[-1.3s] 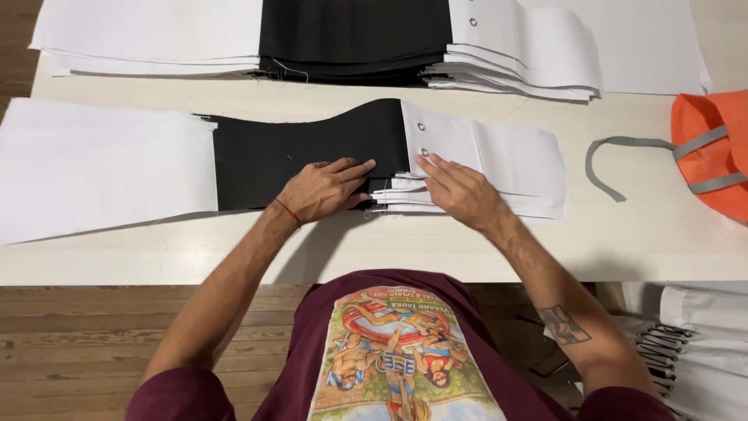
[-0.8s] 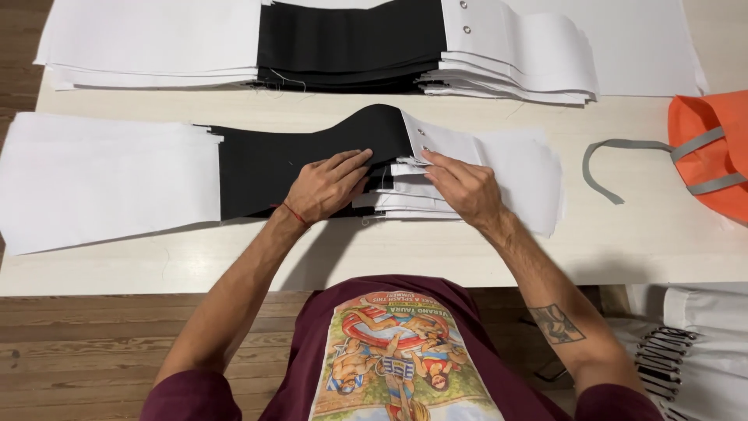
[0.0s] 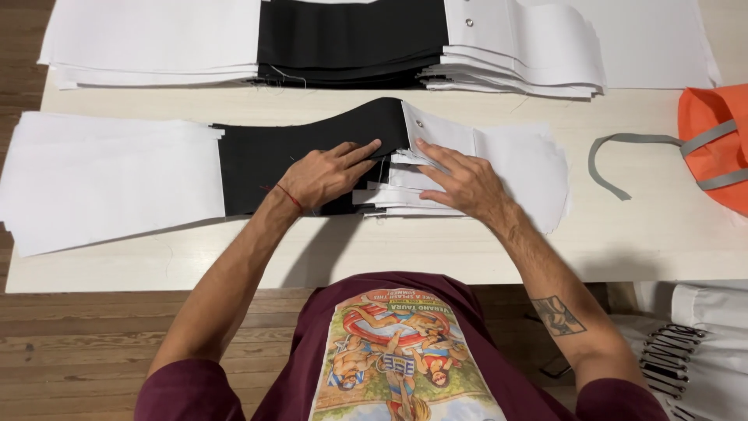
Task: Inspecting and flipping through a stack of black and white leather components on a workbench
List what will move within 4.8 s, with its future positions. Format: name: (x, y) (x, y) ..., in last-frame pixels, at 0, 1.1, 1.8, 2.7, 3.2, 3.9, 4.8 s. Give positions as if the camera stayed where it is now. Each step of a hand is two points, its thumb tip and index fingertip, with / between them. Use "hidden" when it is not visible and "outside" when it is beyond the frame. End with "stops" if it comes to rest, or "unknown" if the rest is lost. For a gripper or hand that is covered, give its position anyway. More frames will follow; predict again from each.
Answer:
bunch of black and white leather strips: (312, 145) (307, 149) (298, 163) (297, 160) (289, 170) (295, 142) (324, 148)
left hand: (362, 173)/(367, 165) (353, 176)/(364, 175) (340, 219)/(334, 201) (337, 208)/(330, 187) (333, 217)/(321, 210) (249, 154)/(265, 138) (229, 208)/(221, 158)
right hand: (416, 192)/(424, 171) (427, 162)/(430, 163) (418, 208)/(417, 202) (424, 198)/(430, 200) (432, 181)/(431, 161) (501, 140)/(490, 121) (528, 175)/(531, 155)

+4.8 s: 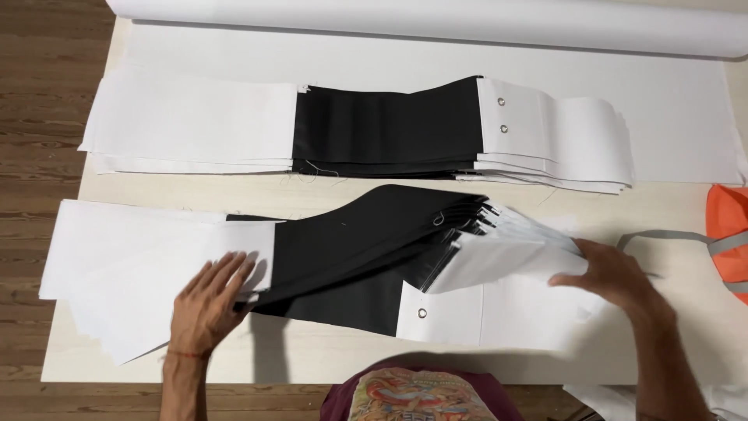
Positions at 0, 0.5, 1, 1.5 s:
bunch of black and white leather strips: (351, 243) (355, 257) (381, 192) (371, 108)
left hand: (255, 296)/(252, 254) (185, 280)/(187, 268) (87, 187)/(98, 197) (95, 121)/(103, 111)
right hand: (551, 282)/(553, 254) (598, 267)/(597, 257) (667, 206)/(688, 165) (618, 132)/(611, 128)

